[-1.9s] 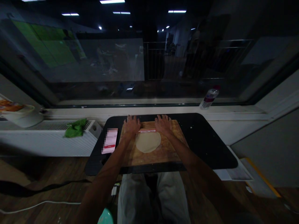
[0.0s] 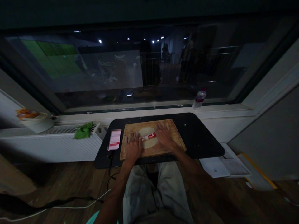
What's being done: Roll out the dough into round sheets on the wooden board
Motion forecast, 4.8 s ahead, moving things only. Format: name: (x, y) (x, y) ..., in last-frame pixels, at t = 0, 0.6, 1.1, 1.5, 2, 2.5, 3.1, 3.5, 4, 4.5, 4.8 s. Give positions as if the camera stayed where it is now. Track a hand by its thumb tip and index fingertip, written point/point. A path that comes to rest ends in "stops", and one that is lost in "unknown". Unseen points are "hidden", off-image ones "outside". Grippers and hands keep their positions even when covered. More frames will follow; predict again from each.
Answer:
wooden rolling pin with red and white label: (148, 137) (151, 141) (151, 144) (148, 141) (147, 140) (154, 142) (156, 141) (151, 141) (150, 141) (151, 144) (149, 139)
left hand: (139, 139)/(139, 133) (142, 147)/(143, 140) (145, 153)/(145, 144) (142, 147)/(140, 140) (144, 148)/(141, 140) (156, 158)/(153, 146) (161, 160)/(157, 146) (147, 148)/(145, 139) (138, 139)/(136, 132) (139, 141)/(138, 134) (138, 136)/(137, 129)
right hand: (156, 129)/(155, 125) (160, 135)/(158, 130) (160, 136)/(158, 130) (153, 130)/(152, 127) (147, 128)/(145, 123) (155, 130)/(152, 126) (158, 132)/(155, 126) (154, 129)/(151, 127) (156, 133)/(156, 128) (158, 138)/(158, 131) (157, 132)/(155, 127)

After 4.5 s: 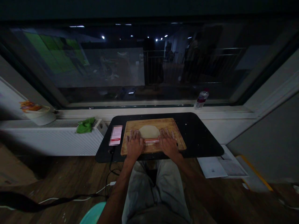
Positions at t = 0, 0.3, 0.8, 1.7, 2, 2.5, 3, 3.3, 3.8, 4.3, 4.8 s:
wooden rolling pin with red and white label: (152, 141) (150, 137) (151, 135) (150, 136) (150, 138) (150, 140) (150, 138) (150, 134) (150, 136) (151, 138) (151, 140)
left hand: (140, 138)/(139, 131) (139, 133)/(138, 126) (136, 128)/(138, 130) (141, 129)/(139, 124) (140, 131)/(139, 125) (140, 132)/(140, 126) (141, 129)/(140, 124) (140, 125)/(139, 122) (138, 130)/(136, 125) (140, 135)/(138, 129) (141, 138)/(139, 132)
right hand: (159, 136)/(159, 129) (157, 130)/(156, 125) (162, 124)/(163, 130) (158, 131)/(157, 121) (159, 133)/(159, 125) (160, 137)/(161, 129) (159, 133)/(160, 126) (158, 127)/(159, 121) (159, 130)/(157, 122) (159, 129)/(158, 122) (160, 133)/(160, 126)

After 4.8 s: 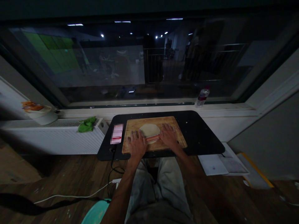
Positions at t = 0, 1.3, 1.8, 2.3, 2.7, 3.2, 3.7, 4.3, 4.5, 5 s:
wooden rolling pin with red and white label: (152, 138) (155, 121) (155, 122) (155, 122) (150, 129) (149, 131) (150, 132) (150, 137) stops
left hand: (142, 136)/(140, 130) (157, 139)/(146, 128) (149, 140)/(147, 125) (153, 134)/(147, 125) (138, 123)/(138, 122) (138, 128)/(141, 124) (140, 129)/(141, 124) (139, 136)/(139, 130) stops
right hand: (161, 131)/(161, 124) (164, 126)/(163, 123) (163, 126)/(162, 123) (163, 126)/(162, 123) (160, 130)/(157, 127) (159, 125)/(157, 120) (160, 128)/(159, 123) (161, 134)/(161, 128) stops

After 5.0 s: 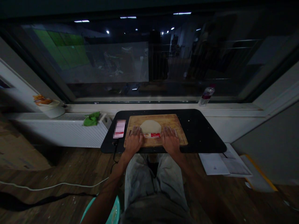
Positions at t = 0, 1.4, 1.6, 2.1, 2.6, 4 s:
wooden rolling pin with red and white label: (151, 135) (151, 130) (151, 128) (151, 129) (151, 130) (152, 127)
left hand: (140, 133)/(141, 129) (141, 124)/(141, 119) (141, 121)/(141, 117) (141, 122)/(141, 117) (141, 122)/(142, 118) (143, 119)/(141, 117)
right hand: (162, 133)/(163, 127) (161, 124)/(161, 120) (160, 121)/(160, 116) (161, 124)/(160, 118) (161, 127)/(164, 121) (160, 119)/(160, 114)

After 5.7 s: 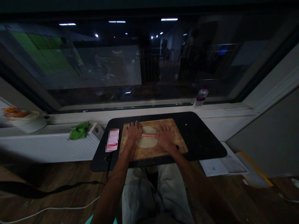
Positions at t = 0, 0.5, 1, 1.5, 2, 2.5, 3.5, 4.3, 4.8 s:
wooden rolling pin with red and white label: (149, 135) (148, 134) (149, 131) (149, 134) (150, 135) (149, 133) (145, 130) (143, 130) (144, 134)
left hand: (138, 126)/(137, 122) (139, 125)/(137, 122) (139, 125)/(137, 123) (140, 127)/(138, 124) (140, 127)/(140, 124) (140, 126)/(140, 125) (137, 129)/(135, 127) (131, 124)/(131, 122) (135, 129)/(136, 123)
right hand: (158, 130)/(158, 124) (156, 125)/(156, 120) (153, 118)/(152, 116) (157, 126)/(156, 120) (158, 129)/(158, 127) (156, 125)/(156, 122) (143, 117)/(143, 114) (148, 117)/(150, 116) (151, 126)/(152, 119)

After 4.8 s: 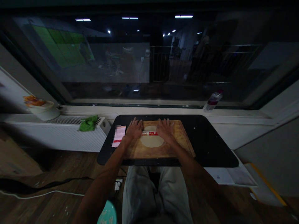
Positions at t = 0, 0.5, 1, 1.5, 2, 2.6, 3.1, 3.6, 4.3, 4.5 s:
wooden rolling pin with red and white label: (149, 133) (150, 137) (150, 140) (149, 142) (150, 142) (149, 137) (149, 138) (149, 142) stops
left hand: (141, 127)/(142, 122) (141, 131)/(141, 126) (140, 137)/(141, 131) (139, 139)/(141, 133) (139, 140)/(141, 133) (140, 135)/(140, 130) (140, 135)/(140, 129) (139, 139)/(141, 133) (139, 143)/(141, 135) (141, 143)/(140, 135)
right hand: (158, 126)/(159, 119) (159, 131)/(161, 124) (159, 138)/(162, 131) (159, 142)/(161, 134) (160, 141)/(161, 133) (157, 130)/(157, 128) (158, 131)/(158, 128) (160, 139)/(160, 132) stops

